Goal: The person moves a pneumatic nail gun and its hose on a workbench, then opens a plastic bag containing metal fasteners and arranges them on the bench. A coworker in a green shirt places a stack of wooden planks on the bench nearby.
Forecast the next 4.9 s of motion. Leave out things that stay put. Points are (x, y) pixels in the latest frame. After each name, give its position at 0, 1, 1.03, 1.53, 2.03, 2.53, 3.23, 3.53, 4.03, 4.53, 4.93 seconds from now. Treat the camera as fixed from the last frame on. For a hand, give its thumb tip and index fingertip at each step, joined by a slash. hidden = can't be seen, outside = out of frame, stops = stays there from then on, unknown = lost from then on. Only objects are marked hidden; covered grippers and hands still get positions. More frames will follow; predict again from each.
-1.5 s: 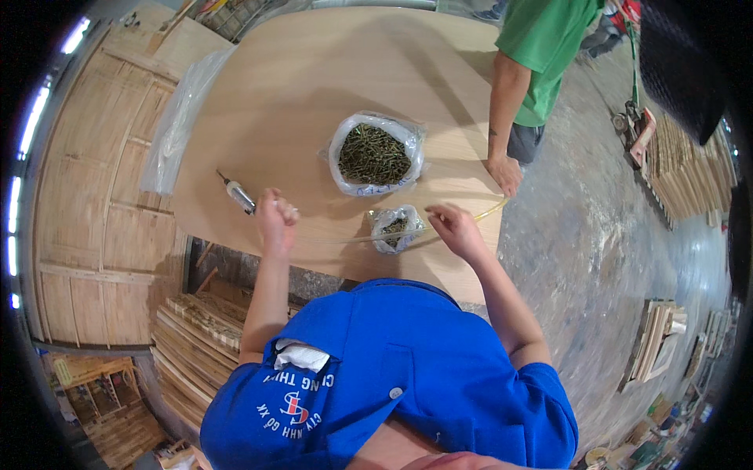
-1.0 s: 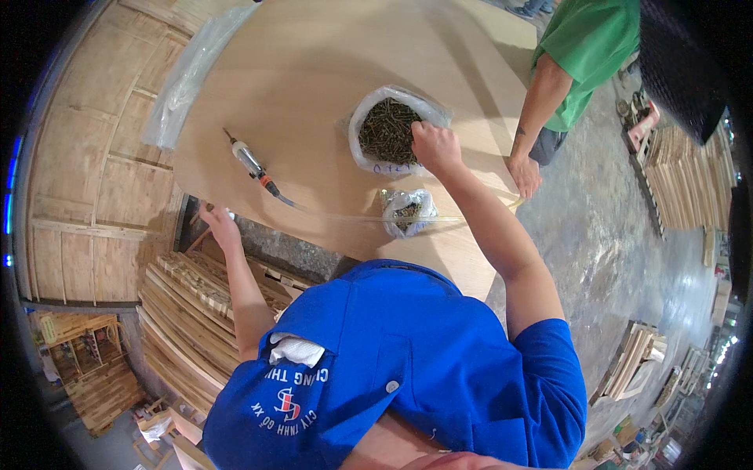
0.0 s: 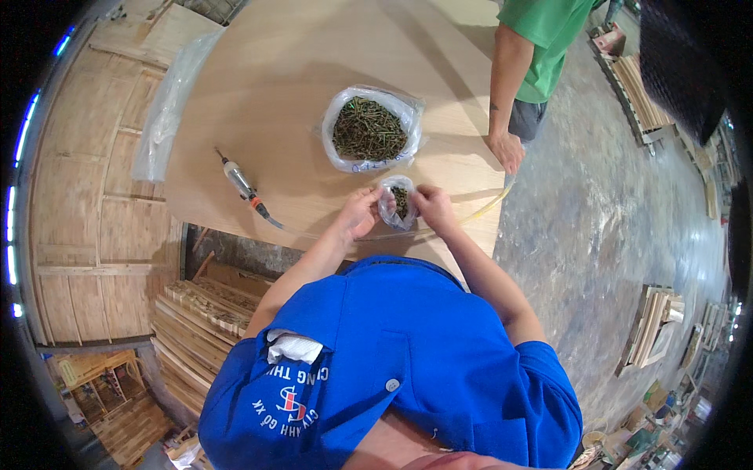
small plastic bag of fasteners: (399, 203) (405, 205) (405, 205) (430, 191) (429, 192) (424, 197) stops
long brass screw: hidden hidden hidden hidden hidden hidden (400, 135) (447, 197) (423, 192) stops
left hand: (378, 187)/(385, 191) (387, 211)/(395, 195) (386, 213)/(398, 197) (423, 198)/(430, 190) (422, 194)/(422, 190) (428, 183)/(428, 182) (421, 177)/(426, 178) (413, 179)/(420, 178) (411, 184)/(417, 180) stops
right hand: (408, 193)/(411, 191) (424, 208)/(425, 189) (425, 208)/(424, 189) (448, 197)/(450, 182) (450, 191)/(449, 184) (420, 151)/(418, 143) (404, 140)/(406, 135) (442, 199)/(444, 198) (426, 194)/(428, 194) (425, 194)/(427, 194) (421, 197)/(424, 178)

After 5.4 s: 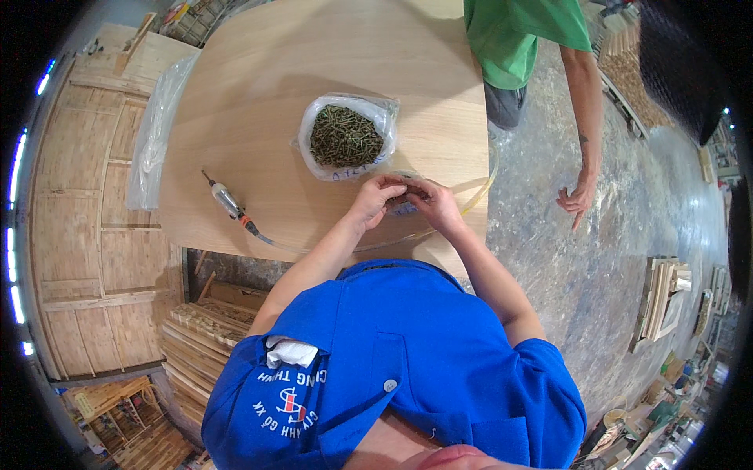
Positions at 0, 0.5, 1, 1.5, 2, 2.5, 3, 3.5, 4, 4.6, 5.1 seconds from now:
handful of small metal fasteners: (394, 197) hidden hidden hidden hidden hidden (397, 199) (394, 195) (395, 197) (393, 183) (401, 135)
long brass screw: (424, 186) (439, 182) (434, 193) (435, 190) hidden hidden hidden hidden hidden hidden hidden
long brass screw: hidden hidden hidden hidden hidden hidden (375, 148) (434, 193) (423, 195) (410, 178) (421, 128)
left hand: (401, 185)/(403, 179) (405, 185)/(412, 179) (396, 186)/(398, 180) (407, 197)/(405, 192) (419, 192)/(422, 181) (409, 189)/(407, 177) (404, 178)/(404, 175) (399, 178)/(406, 179) (398, 178)/(404, 182) (397, 166)/(403, 168) (405, 116)/(412, 120)
right hand: (412, 195)/(411, 179) (445, 187)/(436, 179) (442, 193)/(432, 186) (443, 193)/(433, 189) (358, 145)/(360, 137) (339, 136)/(343, 140) (379, 153)/(377, 146) (443, 202)/(440, 195) (428, 200)/(427, 196) (411, 185)/(411, 182) (423, 132)/(423, 131)

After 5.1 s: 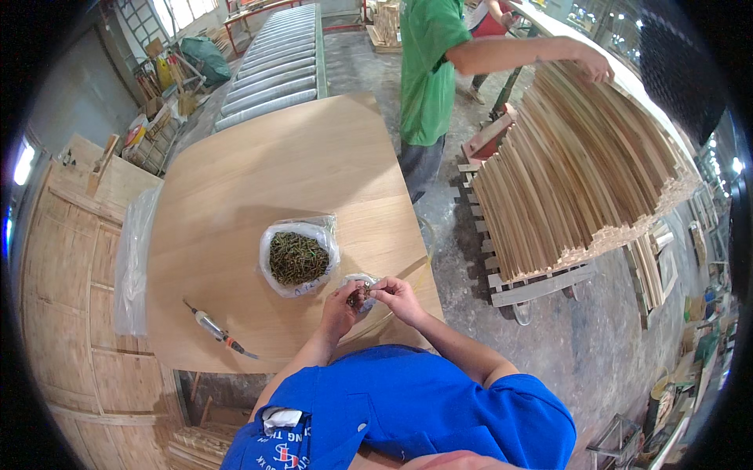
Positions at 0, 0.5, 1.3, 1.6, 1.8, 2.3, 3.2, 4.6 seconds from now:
handful of small metal fasteners: (354, 301) (356, 277) (358, 245) (351, 243) (341, 244) (335, 245) (333, 232) (335, 247)
long brass screw: (369, 289) (376, 264) (385, 229) (382, 220) hidden hidden hidden hidden
left hand: (353, 282)/(360, 283) (384, 253)/(385, 253) (357, 234)/(361, 230) (349, 232)/(353, 228) (341, 231)/(343, 230) (333, 230)/(336, 231) (330, 218)/(332, 217) (331, 232)/(337, 231)
right hand: (372, 293)/(372, 291) (394, 249)/(388, 255) (390, 222)/(381, 224) (385, 214)/(378, 211) (358, 205)/(357, 205) (311, 193)/(315, 190) (350, 218)/(352, 218) (322, 191)/(323, 189)

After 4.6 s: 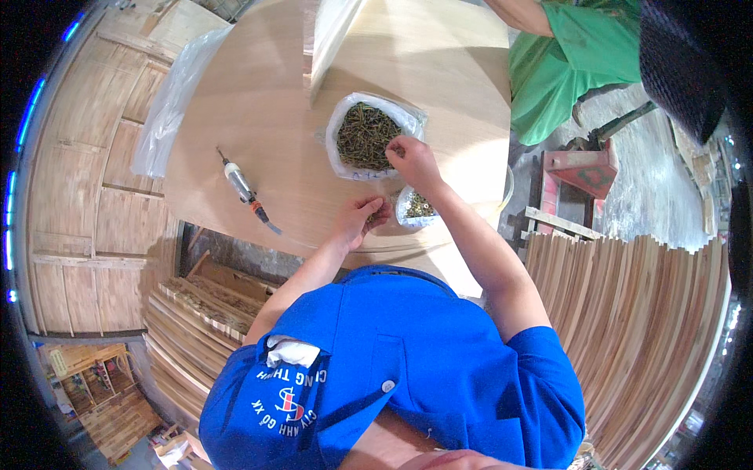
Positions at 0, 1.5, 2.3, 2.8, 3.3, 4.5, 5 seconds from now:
large plastic bag of screws: (371, 137) (368, 190) stops
handful of small metal fasteners: (373, 219) (328, 255) (391, 212) (399, 214) hidden (275, 234) (277, 230)
long brass screw: hidden hidden (433, 201) (426, 204) (422, 207) hidden (435, 231)
left hand: (377, 200)/(384, 200) (340, 240)/(341, 252) (402, 187)/(407, 187) (405, 195)/(411, 196) (413, 209)/(411, 208) (278, 220)/(287, 217) (276, 216)/(287, 216)
right hand: (389, 152)/(393, 147) (447, 190)/(447, 187) (429, 204)/(430, 205) (426, 206)/(430, 209) (420, 211)/(417, 209) (454, 231)/(442, 234) (461, 231)/(448, 222)

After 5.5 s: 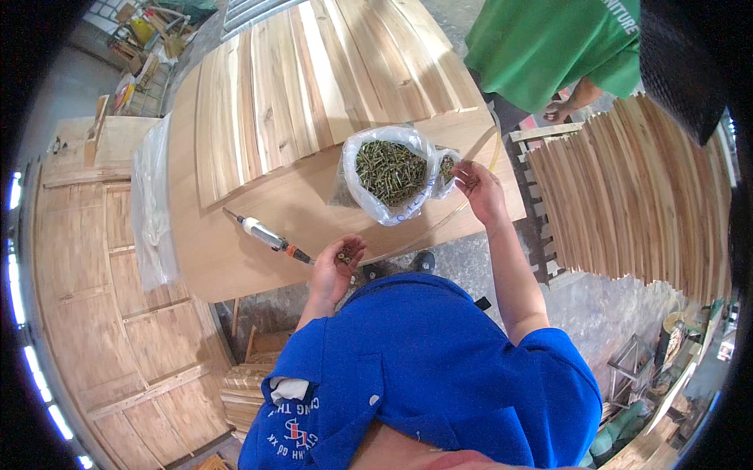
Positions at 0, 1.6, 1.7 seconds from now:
translucent yellowish air hose: (424, 236) (430, 209) (431, 212)
left hand: (339, 243)/(352, 239) (451, 195)/(452, 186) (444, 203)/(446, 194)
right hand: (477, 163)/(464, 163) (467, 137)/(469, 145) (461, 136)/(464, 142)

